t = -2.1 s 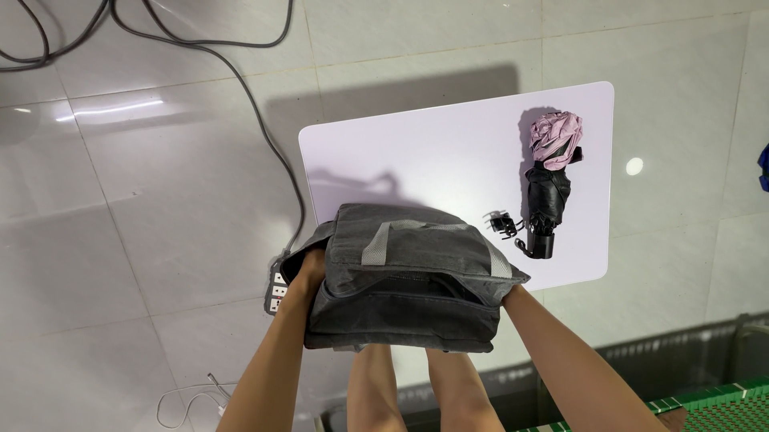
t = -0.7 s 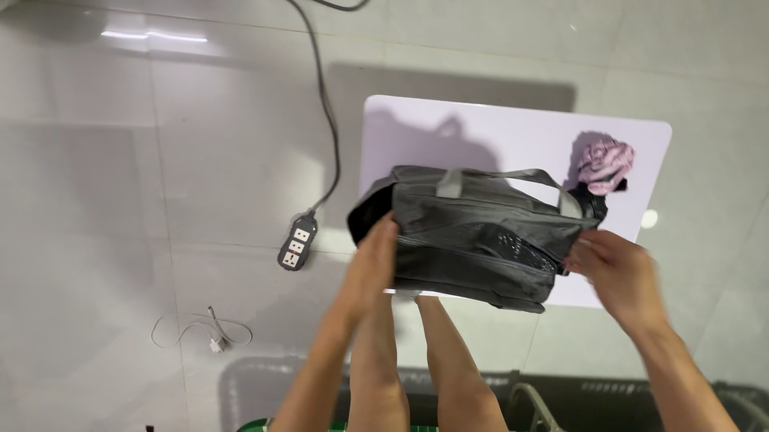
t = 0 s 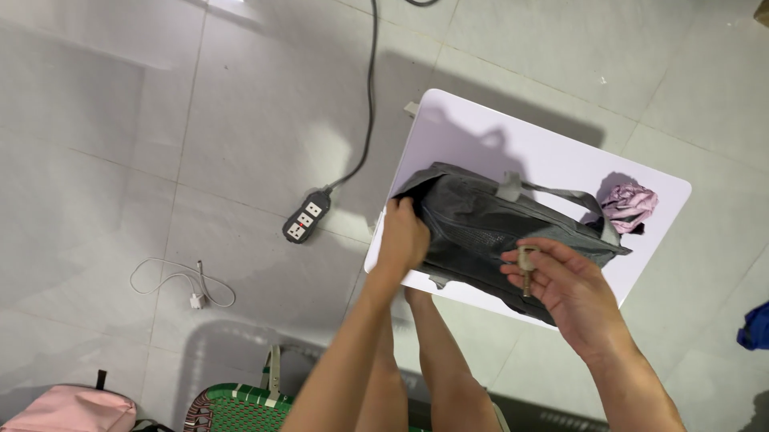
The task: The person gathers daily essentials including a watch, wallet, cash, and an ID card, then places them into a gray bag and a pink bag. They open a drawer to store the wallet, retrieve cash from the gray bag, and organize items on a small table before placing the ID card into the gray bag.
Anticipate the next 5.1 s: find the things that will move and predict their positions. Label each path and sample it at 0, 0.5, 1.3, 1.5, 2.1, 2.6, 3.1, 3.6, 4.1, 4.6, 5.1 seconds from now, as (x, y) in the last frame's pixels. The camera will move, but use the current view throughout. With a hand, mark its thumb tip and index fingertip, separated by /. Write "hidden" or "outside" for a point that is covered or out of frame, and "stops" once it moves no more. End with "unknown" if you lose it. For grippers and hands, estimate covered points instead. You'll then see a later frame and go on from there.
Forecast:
gray bag with handles: (495, 240) (486, 252) (468, 256) (476, 252) (494, 234) (494, 234) (494, 234) (512, 236) (518, 242) (497, 247) (468, 244)
pink and black folded umbrella: (625, 212) (625, 212) (625, 212) (625, 212) (625, 212) (625, 212) (625, 212) (595, 237) (694, 283) (461, 241) hidden
folded banknotes: hidden hidden hidden hidden (494, 295) (495, 324) (495, 296) (488, 270) (496, 301) (490, 340) (478, 325)
small keys: (526, 266) (608, 296) hidden hidden hidden hidden hidden hidden hidden hidden hidden
left hand: (411, 219)/(409, 205) (409, 233)/(400, 216) (395, 205)/(403, 209) (393, 224)/(393, 217) (479, 299)/(448, 244) (492, 312)/(492, 296) (490, 280)/(487, 279) (485, 259)/(471, 245) (495, 293)/(482, 285) (481, 336)/(488, 324) (472, 323)/(472, 309)
right hand: (538, 253)/(520, 244) (623, 289)/(612, 275) (560, 264)/(553, 250) (568, 269)/(556, 251) (553, 281)/(535, 261) (530, 298)/(524, 301) (660, 274)/(649, 259) (570, 241)/(604, 241) (677, 323)/(673, 277) (488, 263)/(484, 246) (486, 227)/(487, 212)

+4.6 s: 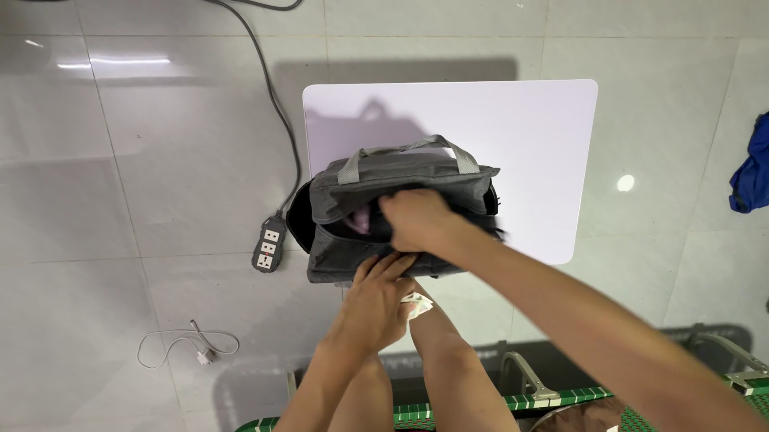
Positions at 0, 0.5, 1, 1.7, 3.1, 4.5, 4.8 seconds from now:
gray bag with handles: (394, 216) (381, 221) (389, 227) (400, 213) (391, 222) (409, 220) (406, 200)
folded banknotes: (416, 305) (399, 295) (405, 294) (365, 248) (299, 229) (294, 223) (451, 226)
left hand: (406, 305)/(411, 291) (393, 295)/(390, 282) (398, 300)/(399, 290) (360, 238)/(353, 244) (292, 218)/(306, 216) (273, 220)/(287, 216) (435, 221)/(438, 229)
right hand: (405, 232)/(398, 217) (410, 196)/(410, 181) (422, 208)/(425, 199) (531, 195)/(518, 195) (488, 214)/(481, 207) (497, 227)/(496, 225) (502, 232)/(481, 219)

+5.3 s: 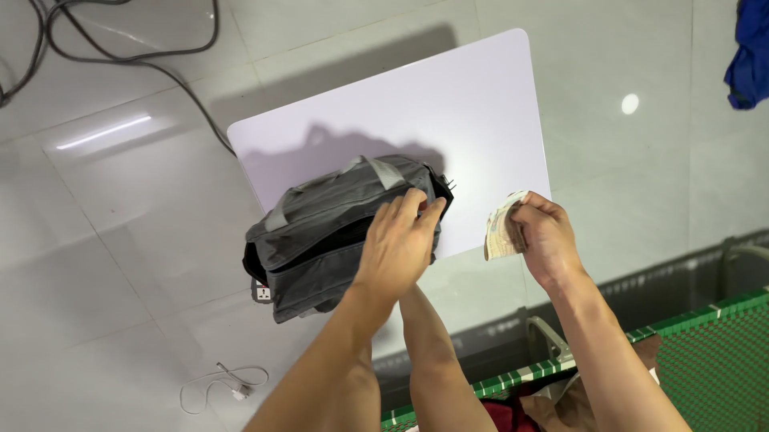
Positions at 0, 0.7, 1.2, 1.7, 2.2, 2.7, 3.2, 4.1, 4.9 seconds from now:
folded banknotes: (505, 228) (461, 238) (455, 233) (451, 230) (456, 233) (453, 227) (453, 224) (457, 222) (309, 307)
left hand: (429, 221)/(437, 203) (418, 219)/(406, 211) (429, 207)/(417, 200) (419, 213)/(419, 196) (425, 220)/(420, 209) (420, 223)/(412, 200) (427, 213)/(412, 205) (380, 222)/(382, 212) (245, 270)/(248, 270)
right hand: (514, 211)/(503, 203) (441, 197)/(441, 220) (430, 197)/(429, 216) (425, 190)/(422, 210) (432, 199)/(441, 224) (417, 190)/(443, 217) (417, 193)/(431, 210) (442, 189)/(447, 203) (274, 280)/(271, 262)

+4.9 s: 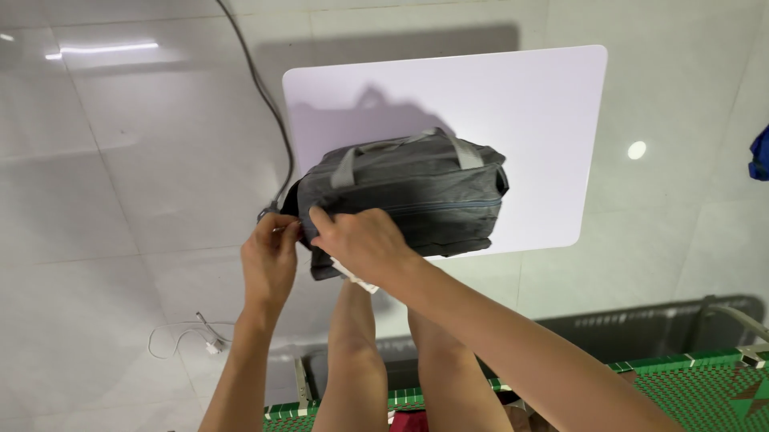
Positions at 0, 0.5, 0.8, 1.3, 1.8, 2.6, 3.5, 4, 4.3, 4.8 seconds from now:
gray bag with handles: (402, 198) (399, 208) (403, 210) (384, 217) (424, 196) (398, 156) (366, 177) outside hidden hidden
folded banknotes: (356, 277) (354, 286) (353, 298) (456, 211) (520, 345) (484, 223) (500, 213) (485, 347) hidden hidden
black claw hair clip: hidden hidden hidden hidden hidden (481, 184) (485, 178) (362, 220) hidden hidden
left hand: (293, 224)/(294, 225) (290, 230)/(293, 235) (302, 222)/(303, 225) (357, 287)/(326, 263) (366, 221)/(399, 219) (440, 193)/(452, 205) (392, 234)/(412, 234) outside unknown
right hand: (325, 241)/(326, 222) (342, 250)/(333, 244) (334, 257)/(334, 256) (418, 172)/(443, 173) (433, 278)/(431, 292) (469, 186)/(501, 190) (490, 174)/(496, 181) (379, 235)/(386, 282) unknown

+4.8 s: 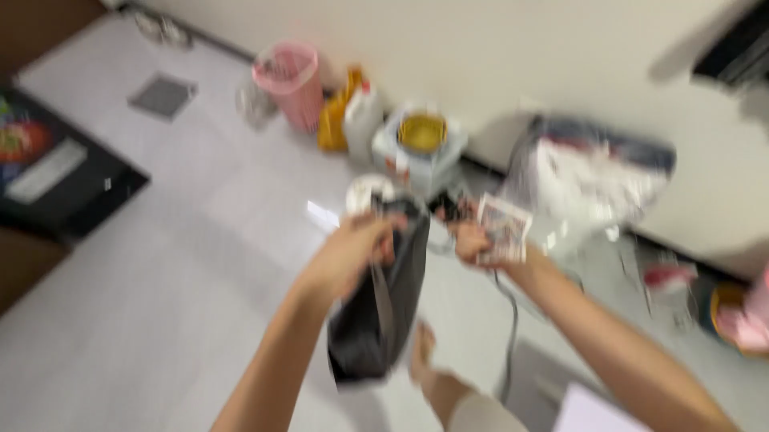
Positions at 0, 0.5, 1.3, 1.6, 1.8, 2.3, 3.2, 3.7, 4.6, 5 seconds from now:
gray bag with handles: (382, 294) (405, 119) (421, 86) (421, 85) (421, 91) (421, 95) (407, 5) hidden hidden hidden
folded banknotes: (503, 230) (461, 89) (463, 66) (467, 71) (465, 71) (463, 69) (420, 35) (308, 121) outside outside
black claw hair clip: (447, 208) (431, 81) (454, 60) (459, 66) (458, 66) (456, 64) (391, 22) (277, 144) outside outside
left hand: (391, 217)/(400, 223) (410, 77)/(415, 84) (427, 78)/(430, 79) (433, 72)/(435, 75) (432, 81)/(432, 83) (424, 84)/(425, 89) (388, 6)/(395, 9) (275, 124)/(279, 132) outside outside
right hand: (461, 203)/(444, 216) (442, 77)/(437, 81) (458, 54)/(457, 57) (464, 61)/(461, 61) (463, 61)/(459, 58) (461, 59)/(456, 57) (396, 7)/(398, 25) (267, 112)/(277, 128) outside outside

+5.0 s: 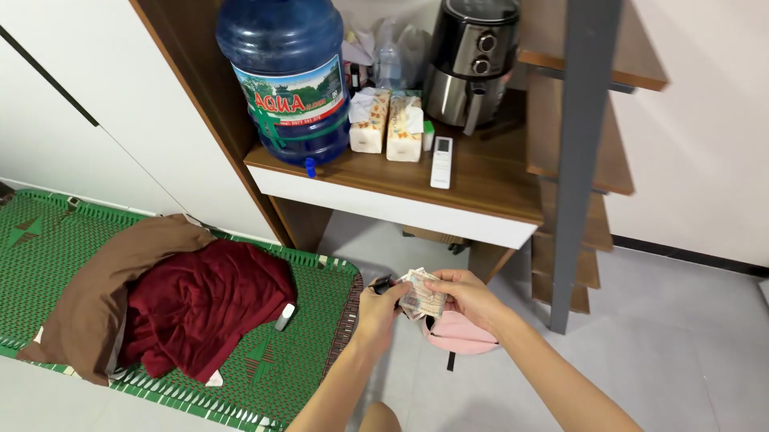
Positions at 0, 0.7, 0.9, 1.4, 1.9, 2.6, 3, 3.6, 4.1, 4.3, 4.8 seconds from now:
folded banknotes: (421, 295) (456, 208) (471, 207) (478, 196) (485, 184) (503, 205) (514, 220) (542, 251) (536, 275) (521, 277) (505, 290)
black claw hair clip: (382, 286) (399, 220) (411, 216) (405, 176) (402, 167) (398, 165) (398, 165) (398, 165) (398, 165) (398, 165) hidden
left hand: (405, 284)/(397, 286) (412, 213)/(412, 214) (423, 209)/(421, 215) (404, 174)/(401, 167) (402, 167)/(402, 160) (481, 178)/(484, 170) (502, 207)/(504, 206) (524, 236)/(528, 234) (520, 260)/(522, 257) (510, 261)/(513, 258) (501, 291)/(500, 292)
right hand: (427, 282)/(421, 285) (466, 203)/(462, 203) (480, 203)/(473, 199) (489, 192)/(482, 188) (500, 180)/(489, 178) (520, 197)/(515, 201) (531, 210)/(527, 215) (557, 244)/(552, 244) (539, 267)/(534, 266) (521, 271)/(517, 268) (506, 278)/(494, 280)

